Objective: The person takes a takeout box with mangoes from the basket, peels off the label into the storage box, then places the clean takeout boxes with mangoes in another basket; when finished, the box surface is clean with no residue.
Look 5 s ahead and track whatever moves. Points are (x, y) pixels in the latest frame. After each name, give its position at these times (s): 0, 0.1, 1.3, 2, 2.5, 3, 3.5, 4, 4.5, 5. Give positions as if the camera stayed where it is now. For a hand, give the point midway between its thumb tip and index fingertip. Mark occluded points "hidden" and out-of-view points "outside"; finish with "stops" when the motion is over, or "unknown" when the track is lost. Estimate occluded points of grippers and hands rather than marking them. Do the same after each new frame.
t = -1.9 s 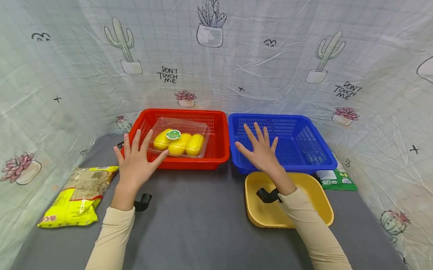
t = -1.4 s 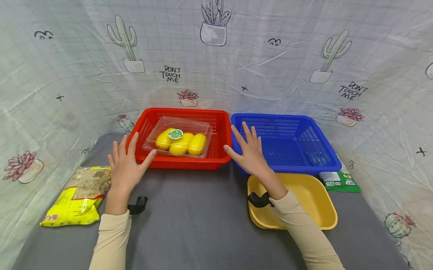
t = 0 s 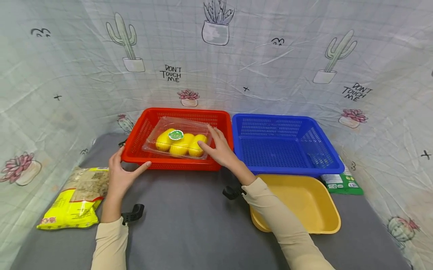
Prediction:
round green and white label: (176, 135) (176, 135) (176, 135) (175, 135) (175, 136) (175, 135) (175, 133) (177, 128) (178, 126) (176, 123)
right hand: (202, 134) (201, 133) (201, 136) (202, 135) (202, 134) (202, 134) (203, 133) (206, 130) (208, 128) (209, 126)

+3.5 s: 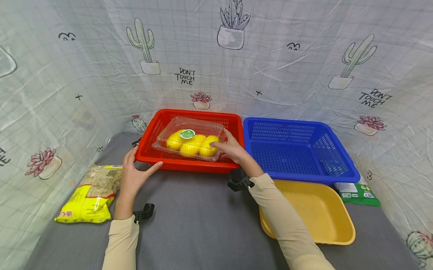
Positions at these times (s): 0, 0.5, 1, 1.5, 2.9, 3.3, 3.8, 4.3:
clear plastic box of mangoes: (190, 138) (191, 134) (192, 133) (191, 132) (189, 139) (189, 141) (194, 145) (195, 149)
round green and white label: (187, 134) (189, 130) (190, 127) (189, 125) (185, 135) (187, 137) (192, 140) (194, 146)
right hand: (215, 135) (218, 132) (220, 130) (221, 128) (223, 133) (225, 136) (230, 141) (233, 147)

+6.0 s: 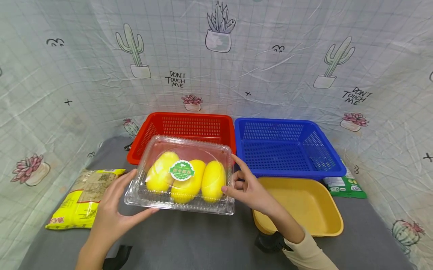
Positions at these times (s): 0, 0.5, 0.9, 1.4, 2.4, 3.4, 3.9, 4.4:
clear plastic box of mangoes: (183, 175) (181, 184) (179, 190) (178, 199) (183, 201) stops
round green and white label: (182, 171) (179, 179) (178, 186) (178, 195) (180, 196) stops
left hand: (145, 191) (139, 201) (138, 210) (139, 217) (148, 215) (149, 217) (148, 214) (149, 201)
right hand: (225, 171) (223, 179) (221, 185) (219, 193) stops

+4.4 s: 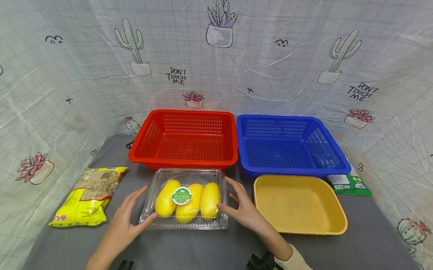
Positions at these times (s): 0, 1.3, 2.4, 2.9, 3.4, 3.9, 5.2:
round green and white label: (181, 196) (181, 196) (181, 196) (181, 196) (180, 197) (181, 196) (193, 194)
left hand: (151, 200) (168, 194) stops
right hand: (219, 191) (191, 194) (181, 192) (180, 192) (182, 192) (183, 190) (197, 188)

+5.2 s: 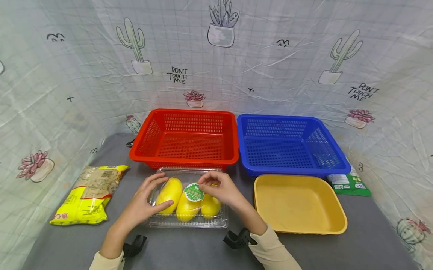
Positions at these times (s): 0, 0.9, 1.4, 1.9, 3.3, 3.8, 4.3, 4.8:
round green and white label: (194, 193) (225, 194) (248, 194) (273, 196) (283, 204) stops
right hand: (198, 187) (230, 188) (252, 189) (277, 191) (285, 198) (288, 196) (293, 200) (296, 196)

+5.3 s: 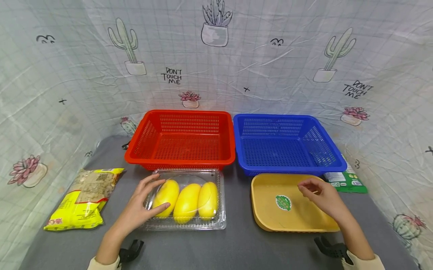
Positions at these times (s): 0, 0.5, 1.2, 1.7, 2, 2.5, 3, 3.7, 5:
clear plastic box of mangoes: (184, 200) (185, 199) (184, 199) (184, 199) (184, 199) (190, 202) (194, 205) (200, 208) (214, 181)
left hand: (165, 194) (162, 192) (158, 192) (158, 192) (157, 192) (158, 198) (160, 200) (164, 202) (177, 180)
right hand: (298, 188) (304, 176) (307, 168) stops

